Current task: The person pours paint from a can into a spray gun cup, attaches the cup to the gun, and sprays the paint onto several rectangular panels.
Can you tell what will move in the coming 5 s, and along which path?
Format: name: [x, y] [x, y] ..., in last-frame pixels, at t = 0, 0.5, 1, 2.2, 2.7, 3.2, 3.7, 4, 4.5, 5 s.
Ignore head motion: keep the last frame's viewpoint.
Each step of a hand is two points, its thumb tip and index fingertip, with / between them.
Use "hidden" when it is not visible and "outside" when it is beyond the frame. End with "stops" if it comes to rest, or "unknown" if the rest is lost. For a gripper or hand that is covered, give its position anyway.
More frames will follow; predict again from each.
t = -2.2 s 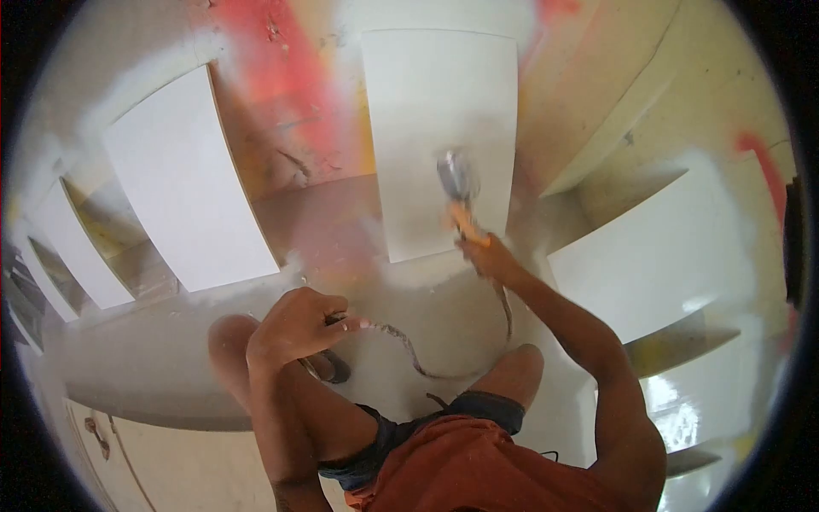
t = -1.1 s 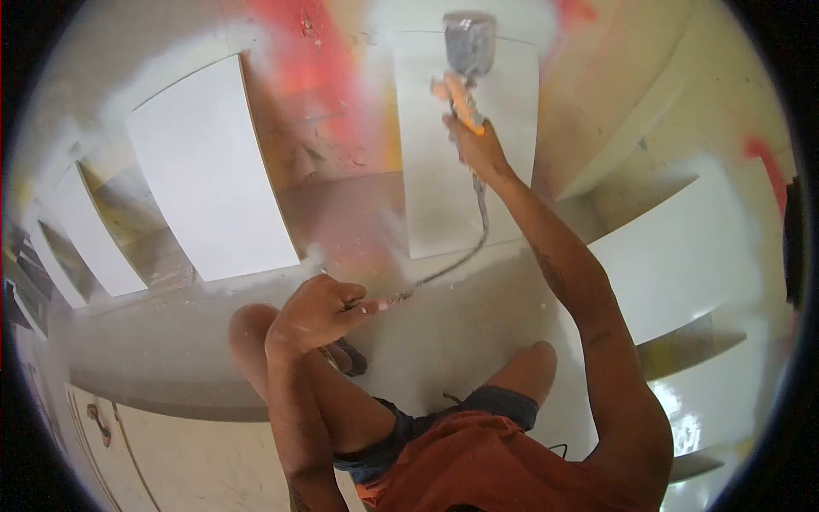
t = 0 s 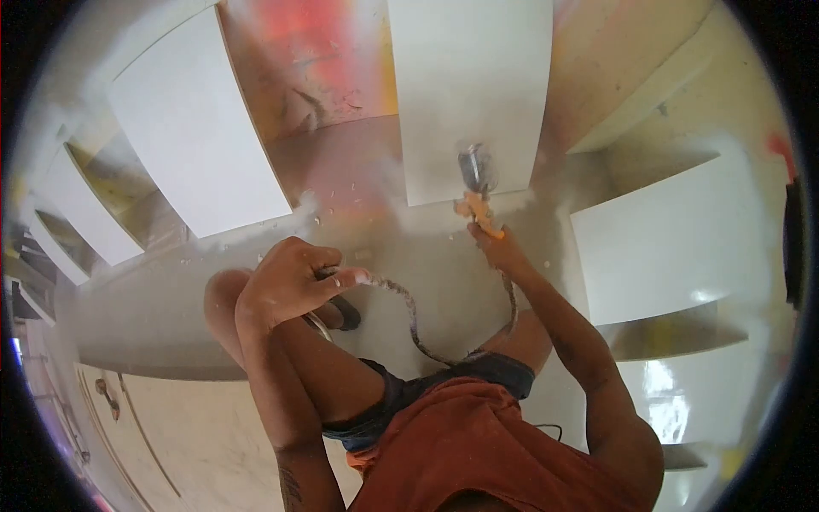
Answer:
orange spray gun with metal cup: [477, 197] [540, 48] [508, 146] [568, 60] [544, 135] [551, 139] [582, 66] [574, 124] [578, 94] [564, 173]
paint-stained air hose: [442, 360] [462, 193] [502, 304] [502, 185] [526, 295] [528, 295] [521, 207] [524, 260] [520, 248] [528, 307]
left hand: [361, 276]/[309, 283] [376, 269]/[324, 275] [405, 273]/[361, 273] [432, 267]/[392, 269] [433, 279]/[400, 273] [432, 271]/[397, 270] [435, 273]/[402, 272] [429, 266]/[408, 266] stops
right hand: [470, 226]/[477, 240] [508, 82]/[513, 95] [504, 176]/[510, 190] [546, 85]/[543, 98] [537, 163]/[539, 175] [544, 171]/[545, 176] [567, 88]/[562, 90] [561, 145]/[559, 155] [564, 117]/[564, 126] [559, 193]/[561, 201]

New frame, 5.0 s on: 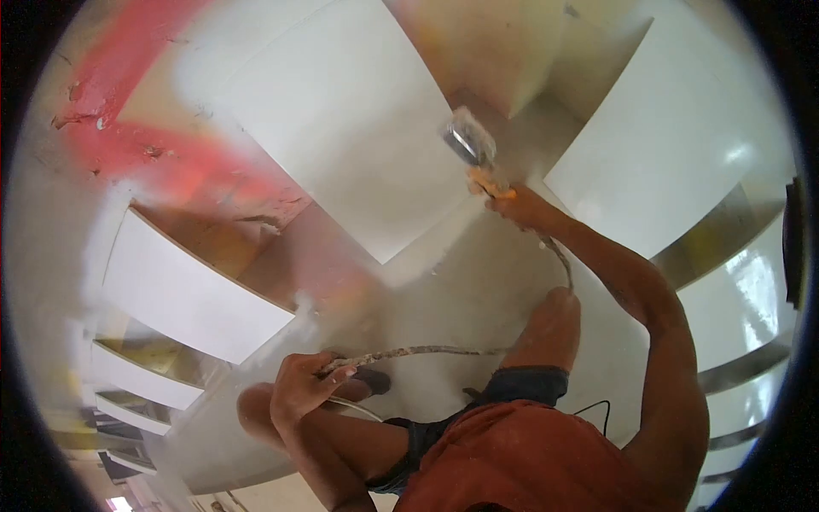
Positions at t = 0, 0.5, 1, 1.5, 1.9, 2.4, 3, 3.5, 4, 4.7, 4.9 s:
orange spray gun with metal cup: [481, 170] [442, 33] [506, 177] [470, 45] [510, 156] [475, 40] [604, 252] [570, 314] [386, 363] [321, 318] [334, 319]
paint-stained air hose: [480, 352] [421, 238] [494, 358] [434, 250] [486, 346] [438, 253] [478, 402] [389, 380] [297, 400] [266, 389] [263, 393]
left hand: [350, 370]/[337, 370] [356, 363]/[341, 368] [365, 371]/[343, 377] [359, 359]/[343, 368] [364, 369]/[344, 372] [365, 358]/[351, 365] [331, 368]/[311, 362] [269, 344]/[266, 333] [272, 341]/[268, 345] [256, 344]/[257, 349] [254, 342]/[256, 348]
right hand: [485, 196]/[495, 201] [433, 68]/[438, 69] [508, 203]/[516, 207] [461, 81]/[468, 91] [513, 190]/[520, 187] [464, 71]/[466, 69] [585, 288]/[580, 282] [527, 348]/[530, 332] [363, 379]/[367, 378] [309, 331]/[320, 335] [323, 330]/[333, 335]

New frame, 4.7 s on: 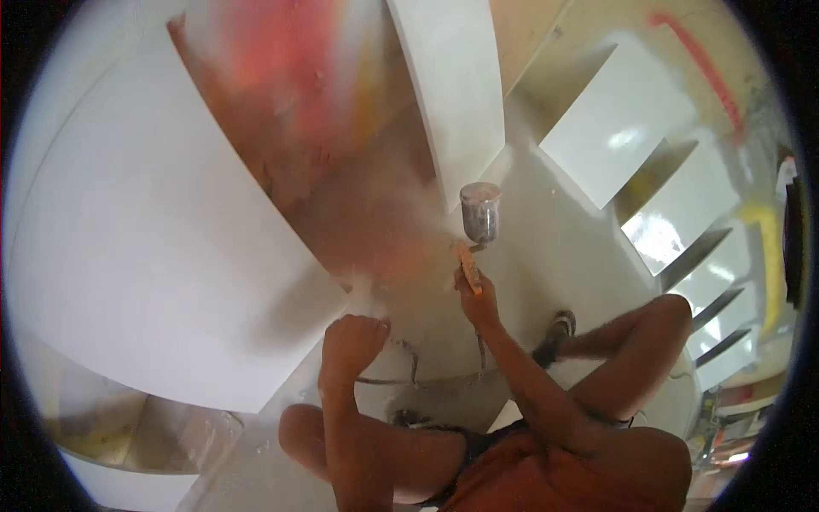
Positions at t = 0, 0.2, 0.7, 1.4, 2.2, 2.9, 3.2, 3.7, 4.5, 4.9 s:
orange spray gun with metal cup: [471, 250] [469, 255] [469, 257] outside [480, 182] [532, 307] [525, 324] [575, 193] outside outside
paint-stained air hose: [429, 385] [427, 396] [427, 399] [470, 239] [468, 351] [476, 394] [485, 380] [561, 289] [629, 93] [623, 81]
left hand: [385, 323]/[370, 340] [380, 321]/[364, 341] [380, 321]/[368, 339] [382, 288]/[377, 303] [393, 320]/[375, 333] [480, 302]/[478, 309] [491, 304]/[480, 333] [503, 305]/[502, 306] [657, 181]/[653, 217] [665, 154]/[665, 180]
right hand: [457, 273]/[459, 280] [457, 275]/[459, 282] [455, 273]/[458, 279] [421, 30]/[431, 44] [470, 212]/[476, 219] [530, 340]/[518, 330] [530, 355]/[516, 345] [589, 226]/[574, 216] outside outside

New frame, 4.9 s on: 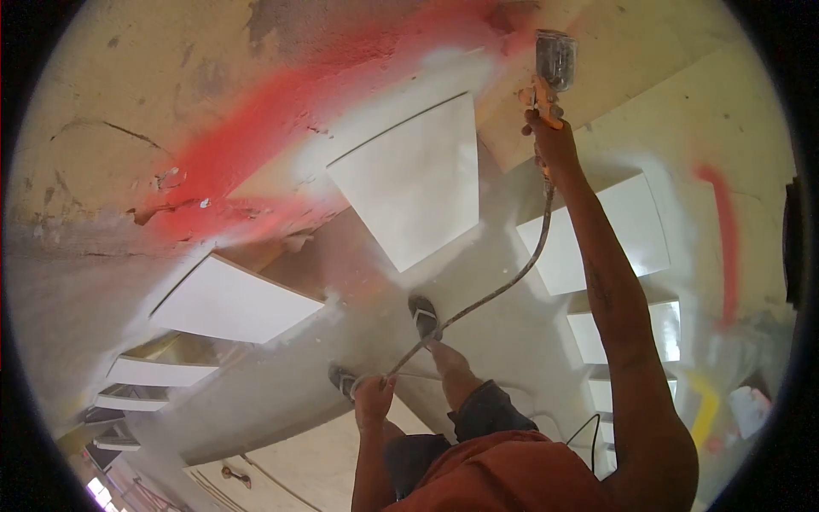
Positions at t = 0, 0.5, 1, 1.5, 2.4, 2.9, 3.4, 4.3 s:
orange spray gun with metal cup: [545, 90] [419, 161] [382, 188] [576, 154] [382, 426] [340, 449] [306, 438] [364, 305]
paint-stained air hose: [499, 292] [426, 346] [414, 359] [474, 327] [289, 394] [277, 420] [253, 429] [378, 370]
left hand: [392, 379]/[381, 385] [348, 418]/[342, 430] [356, 435]/[352, 447] [383, 404]/[375, 406] [344, 428]/[352, 417] [318, 461]/[330, 449] [300, 443]/[295, 426] [381, 401]/[378, 403]
right hand: [525, 114]/[529, 130] [407, 198]/[417, 208] [373, 227]/[383, 240] [546, 178]/[542, 189] [402, 437]/[382, 426] [363, 466]/[350, 458] [317, 461]/[312, 449] [368, 317]/[367, 313]

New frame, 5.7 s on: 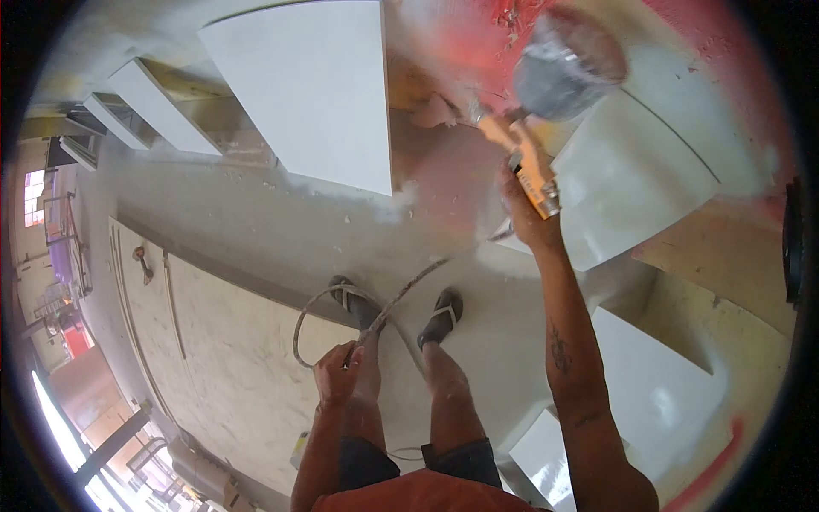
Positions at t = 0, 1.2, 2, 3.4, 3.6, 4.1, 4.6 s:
orange spray gun with metal cup: [527, 138] [378, 277] [315, 354] [324, 221] [336, 227] [329, 221] [335, 214]
paint-stained air hose: [409, 284] [272, 312] [242, 304] [270, 207] [269, 208] [263, 259] [253, 256]
left hand: [361, 351]/[354, 345] [183, 268]/[178, 269] [156, 249]/[154, 245] [178, 240]/[175, 235] stops
right hand: [498, 175]/[499, 168] [342, 291]/[348, 284] [286, 353]/[301, 344] [316, 217]/[323, 220] [324, 225]/[330, 229] [319, 232]/[327, 235] [324, 231]/[335, 227]

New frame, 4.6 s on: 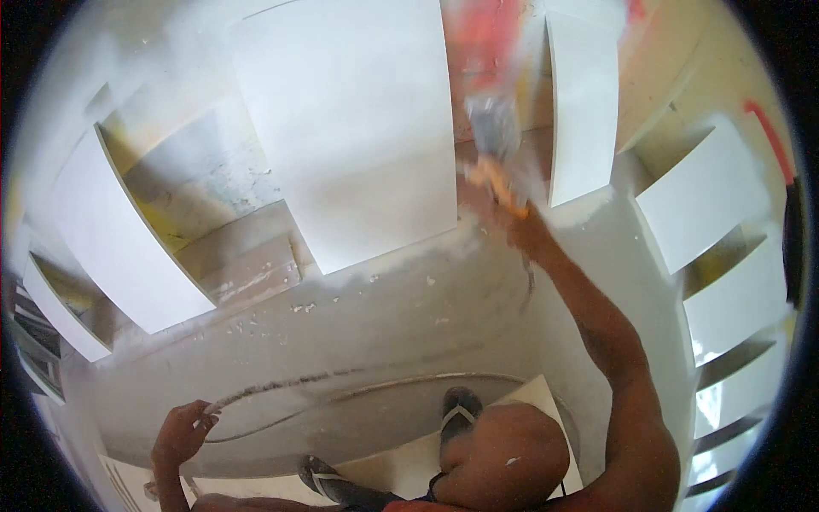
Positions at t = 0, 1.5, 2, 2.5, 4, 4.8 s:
orange spray gun with metal cup: [494, 172] [512, 67] [472, 171] [468, 194] [445, 47] [412, 42]
paint-stained air hose: [371, 369] [333, 280] [352, 394] [349, 396] [312, 287] [318, 300]
left hand: [214, 420]/[209, 415] [198, 428]/[206, 420] [204, 434]/[209, 430] [202, 435]/[208, 428] [211, 418]/[207, 425] [214, 424]/[209, 437]
right hand: [492, 204]/[494, 201] [475, 106]/[477, 120] [459, 209]/[468, 215] [459, 227]/[465, 233] [405, 98]/[418, 111] [380, 93]/[393, 116]

